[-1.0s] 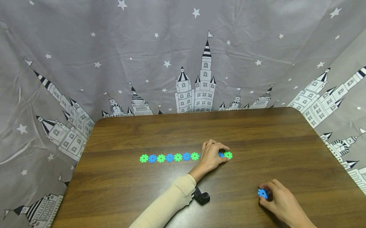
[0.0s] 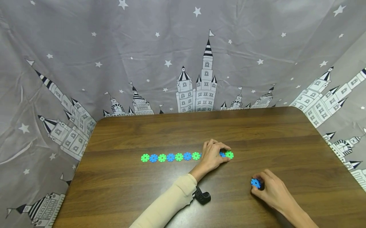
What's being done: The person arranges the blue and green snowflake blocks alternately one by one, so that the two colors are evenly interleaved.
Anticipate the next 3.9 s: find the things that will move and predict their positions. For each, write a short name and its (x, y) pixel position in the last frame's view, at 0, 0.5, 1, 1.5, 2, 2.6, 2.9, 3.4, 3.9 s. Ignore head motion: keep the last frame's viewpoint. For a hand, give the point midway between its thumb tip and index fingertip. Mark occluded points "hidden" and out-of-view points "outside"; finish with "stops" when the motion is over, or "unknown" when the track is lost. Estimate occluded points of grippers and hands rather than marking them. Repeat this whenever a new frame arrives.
blue snowflake block: (256, 183) (252, 177) (247, 172) (244, 165) (242, 162) (240, 156) (239, 155) stops
right hand: (247, 182) (242, 177) (238, 172) (235, 165) (233, 161) (232, 156) (230, 155) stops

